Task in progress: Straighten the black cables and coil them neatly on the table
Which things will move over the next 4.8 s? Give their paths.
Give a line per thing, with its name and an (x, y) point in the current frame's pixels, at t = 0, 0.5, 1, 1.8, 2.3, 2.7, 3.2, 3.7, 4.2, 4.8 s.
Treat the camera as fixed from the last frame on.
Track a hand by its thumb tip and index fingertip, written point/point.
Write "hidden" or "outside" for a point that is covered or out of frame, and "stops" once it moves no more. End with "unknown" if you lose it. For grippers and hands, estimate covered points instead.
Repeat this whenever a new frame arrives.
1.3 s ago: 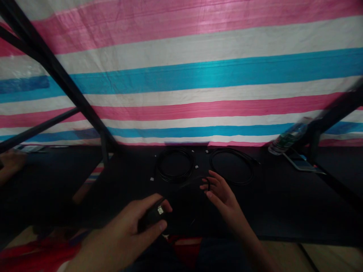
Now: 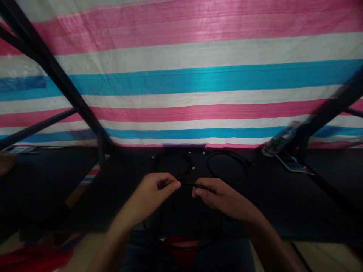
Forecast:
black cable with metal plugs: (184, 208) (191, 179) (186, 179) (168, 163) (164, 177) (175, 171) (183, 186) (195, 210) (194, 204) (196, 196)
left hand: (180, 180)/(179, 186) (164, 200)/(166, 204) (161, 182)/(164, 188) (144, 151)/(143, 155) (137, 158)/(132, 158) (150, 174)/(140, 171) (151, 179)/(146, 173) (189, 180)/(188, 191) (177, 173)/(186, 195) (177, 174)/(177, 180)
right hand: (196, 189)/(194, 196) (227, 158)/(225, 165) (218, 172)/(214, 178) (201, 179)/(198, 184) (191, 199)/(186, 215) (208, 184)/(207, 181) (213, 175)/(207, 166) (191, 185)/(188, 187) (195, 172)/(200, 177) (199, 163)/(205, 170)

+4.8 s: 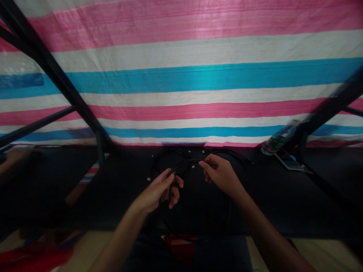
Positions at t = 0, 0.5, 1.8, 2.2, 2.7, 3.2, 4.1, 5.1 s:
black cable with metal plugs: (196, 195) (185, 178) (172, 161) (172, 162) stops
black cable with metal plugs: (226, 166) (226, 166) (226, 166) (226, 166) (226, 166) (226, 166) (221, 171) (220, 176)
left hand: (177, 174)/(177, 179) (170, 169)/(160, 170) (153, 160)/(156, 166) (157, 161)/(154, 165) (158, 164)/(155, 168) (159, 155)/(159, 152) (150, 151)/(151, 153) (151, 152)/(151, 153)
right hand: (198, 162)/(204, 169) (208, 153)/(209, 161) (189, 156)/(189, 151) (188, 160)/(186, 152) (186, 163)/(182, 154) (184, 160)/(181, 156) (216, 156)/(215, 154) (208, 158)/(207, 157)

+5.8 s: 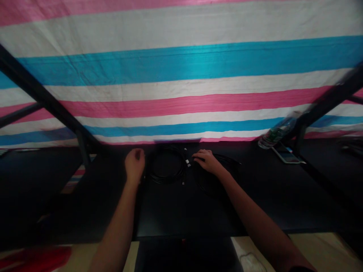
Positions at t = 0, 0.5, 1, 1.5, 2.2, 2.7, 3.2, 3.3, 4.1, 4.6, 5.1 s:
black cable with metal plugs: (216, 175) (217, 180) (213, 179) (215, 178) (214, 178) (214, 179) (214, 179) (214, 179) (213, 180) (209, 192) (216, 204)
left hand: (146, 151)/(146, 151) (182, 159)/(183, 155) (179, 161)/(181, 156) (174, 156)/(174, 156) (181, 161)/(181, 158) (180, 161)/(180, 158) (181, 163)/(179, 161) (181, 163)/(179, 162) (183, 165)/(179, 162) (169, 169)/(167, 167) (151, 204)/(152, 194)
right hand: (195, 159)/(192, 157) (191, 160)/(187, 156) (185, 161)/(182, 156) (189, 160)/(185, 156) (187, 161)/(183, 158) (187, 162)/(183, 159) (187, 162)/(183, 159) (187, 162)/(183, 159) (184, 166)/(180, 162) (192, 166)/(192, 168) (210, 178)/(214, 185)

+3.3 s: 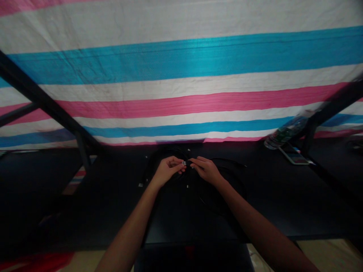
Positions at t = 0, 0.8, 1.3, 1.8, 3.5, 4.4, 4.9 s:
black cable with metal plugs: (221, 184) (220, 185) (214, 196) (223, 207) (202, 208) (184, 227) (186, 200)
left hand: (186, 165)/(183, 164) (188, 168)/(182, 164) (173, 172)/(171, 169) (155, 209)/(155, 199) (104, 224)/(122, 224) unknown
right hand: (191, 164)/(187, 161) (188, 168)/(184, 164) (197, 168)/(196, 170) (217, 183)/(220, 189) unknown

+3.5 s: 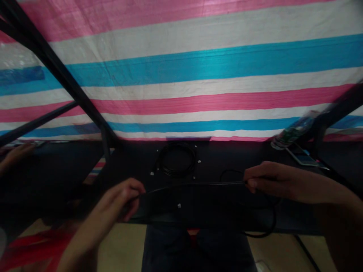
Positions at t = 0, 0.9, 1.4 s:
black cable with metal plugs: (207, 186) (192, 199) (194, 179)

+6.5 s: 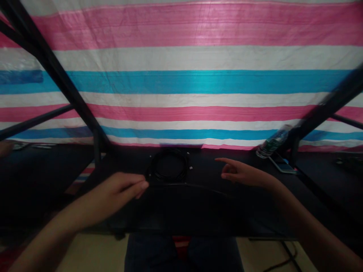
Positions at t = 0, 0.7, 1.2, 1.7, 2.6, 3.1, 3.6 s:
black cable with metal plugs: (190, 186) (193, 164) (190, 168) (180, 121) (165, 215) (191, 208) (175, 192)
left hand: (149, 183)/(140, 196) (140, 172)/(130, 182) (92, 163)/(89, 168) (127, 171)/(131, 183) (189, 206)/(176, 183) (188, 198)/(190, 191) (146, 155)/(141, 172)
right hand: (220, 179)/(212, 164) (241, 165)/(239, 165) (267, 174)/(268, 183) (227, 179)/(225, 185) (181, 189)/(177, 194) (185, 184)/(184, 194) (206, 196)/(199, 192)

